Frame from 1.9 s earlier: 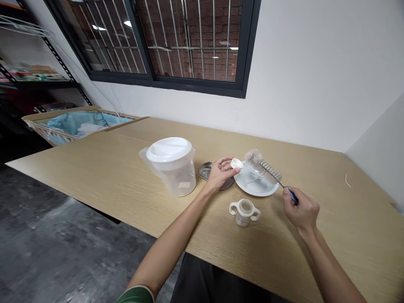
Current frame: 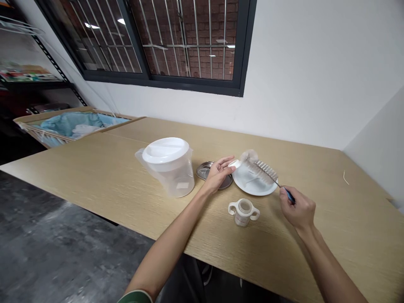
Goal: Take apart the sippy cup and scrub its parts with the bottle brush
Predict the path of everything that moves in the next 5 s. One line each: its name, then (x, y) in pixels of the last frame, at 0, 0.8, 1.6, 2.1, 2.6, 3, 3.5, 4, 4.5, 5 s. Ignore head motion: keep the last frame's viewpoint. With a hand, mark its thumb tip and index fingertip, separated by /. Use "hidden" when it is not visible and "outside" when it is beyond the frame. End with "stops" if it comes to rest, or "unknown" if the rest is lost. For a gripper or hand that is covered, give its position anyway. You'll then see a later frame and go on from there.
bottle brush with blue handle: (268, 174) (266, 175) (268, 175) (265, 176) (257, 182) (264, 177) (265, 176) (281, 167) (295, 183) (294, 187)
white screw ring: (235, 163) (234, 165) (229, 165) (228, 173) (228, 176) (227, 178) (226, 180) stops
left hand: (235, 168)/(234, 157) (236, 168)/(234, 158) (234, 167)/(231, 162) (232, 177)/(230, 170) (231, 183)/(232, 176) (228, 182)/(229, 175) (226, 184)/(229, 180) (227, 165)/(226, 172) (233, 166)/(227, 175) (246, 179)/(241, 174)
right hand: (282, 191)/(280, 189) (282, 191)/(280, 189) (284, 191)/(282, 190) (282, 191)/(280, 191) (274, 195)/(274, 195) (280, 192)/(278, 193) (280, 191)/(279, 191) (293, 184)/(292, 185) (289, 190)/(291, 195) (277, 184)/(274, 181)

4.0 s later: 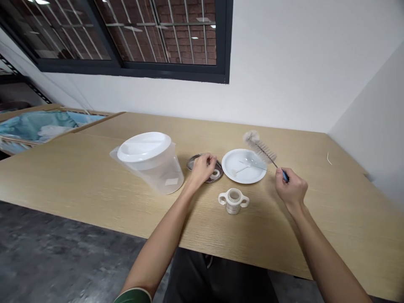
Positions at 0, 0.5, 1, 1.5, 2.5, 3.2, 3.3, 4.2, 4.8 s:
bottle brush with blue handle: (266, 155) (281, 169) (280, 173) stops
clear spout with straw: (239, 171) (239, 171) (239, 171) (239, 172) (253, 134) (248, 136) (247, 136) (244, 138) (244, 139)
thin wire straw brush: (251, 165) (251, 165) (256, 167) (262, 164) (318, 104) (277, 118) (274, 117) (252, 129) (264, 121)
left hand: (215, 157)/(214, 165) (220, 158)/(215, 167) (235, 170)/(231, 165) (236, 176)/(232, 171) (260, 143)/(254, 129) (253, 146)/(253, 131) (253, 146)/(252, 131) (254, 144)/(253, 135) (249, 146)/(249, 136)
right hand: (279, 170)/(279, 171) (277, 176)/(279, 180) (265, 172)/(262, 169) (277, 168)/(272, 168) (360, 97)/(361, 97) (321, 106)/(325, 106) (314, 110)/(320, 108) (263, 126)/(256, 127) (299, 112)/(297, 112)

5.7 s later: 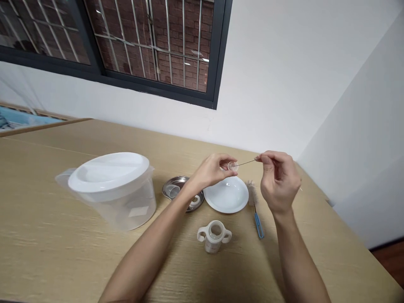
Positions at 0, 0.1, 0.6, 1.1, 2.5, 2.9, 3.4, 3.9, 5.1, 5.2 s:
bottle brush with blue handle: (255, 207) (255, 207) (255, 207) (255, 207) (255, 207) (255, 207) (261, 211) (313, 245) outside outside
sippy cup body with two handles: (214, 237) (214, 237) (214, 237) (214, 237) (214, 237) (214, 237) (214, 237) (219, 235) (216, 262) (216, 266)
clear spout with straw: (232, 167) (234, 167) (231, 164) (207, 176) (190, 193) stops
thin wire straw brush: (246, 162) (242, 162) (238, 161) (261, 158) (231, 185) (229, 199) stops
left hand: (237, 174)/(238, 163) (238, 174)/(239, 162) (238, 171)/(237, 161) (211, 178)/(211, 169) (192, 158)/(189, 162) (195, 145)/(190, 155) (223, 246)/(214, 213) (229, 253)/(224, 221) (220, 276)/(224, 255) (221, 280)/(224, 257)
right hand: (264, 160)/(263, 157) (256, 161)/(253, 159) (246, 161)/(240, 161) (291, 152)/(289, 153) (246, 166)/(246, 169) (256, 189)/(258, 199) (261, 225)/(263, 227) (320, 276)/(312, 256) outside outside

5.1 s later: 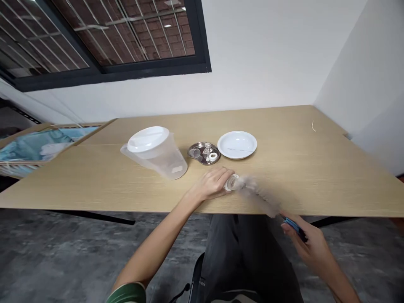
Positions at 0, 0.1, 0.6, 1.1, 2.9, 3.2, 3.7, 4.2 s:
bottle brush with blue handle: (268, 205) (265, 206) (265, 212) (269, 211) (267, 207) (264, 204) (262, 204) (262, 207)
sippy cup body with two handles: (231, 182) (231, 183) (232, 187) (233, 191) (237, 197) (236, 196) (237, 197) (232, 197)
left hand: (233, 185)/(234, 175) (234, 187)/(234, 176) (231, 185)/(235, 183) (236, 194)/(239, 185) (236, 196)/(240, 190) (238, 198)/(240, 189) stops
right hand: (285, 227)/(279, 215) (285, 228)/(277, 212) (288, 234)/(276, 216) (300, 229)/(283, 219) (289, 218)/(283, 213) (300, 214)/(276, 203) (297, 213)/(277, 205) (299, 219)/(274, 206)

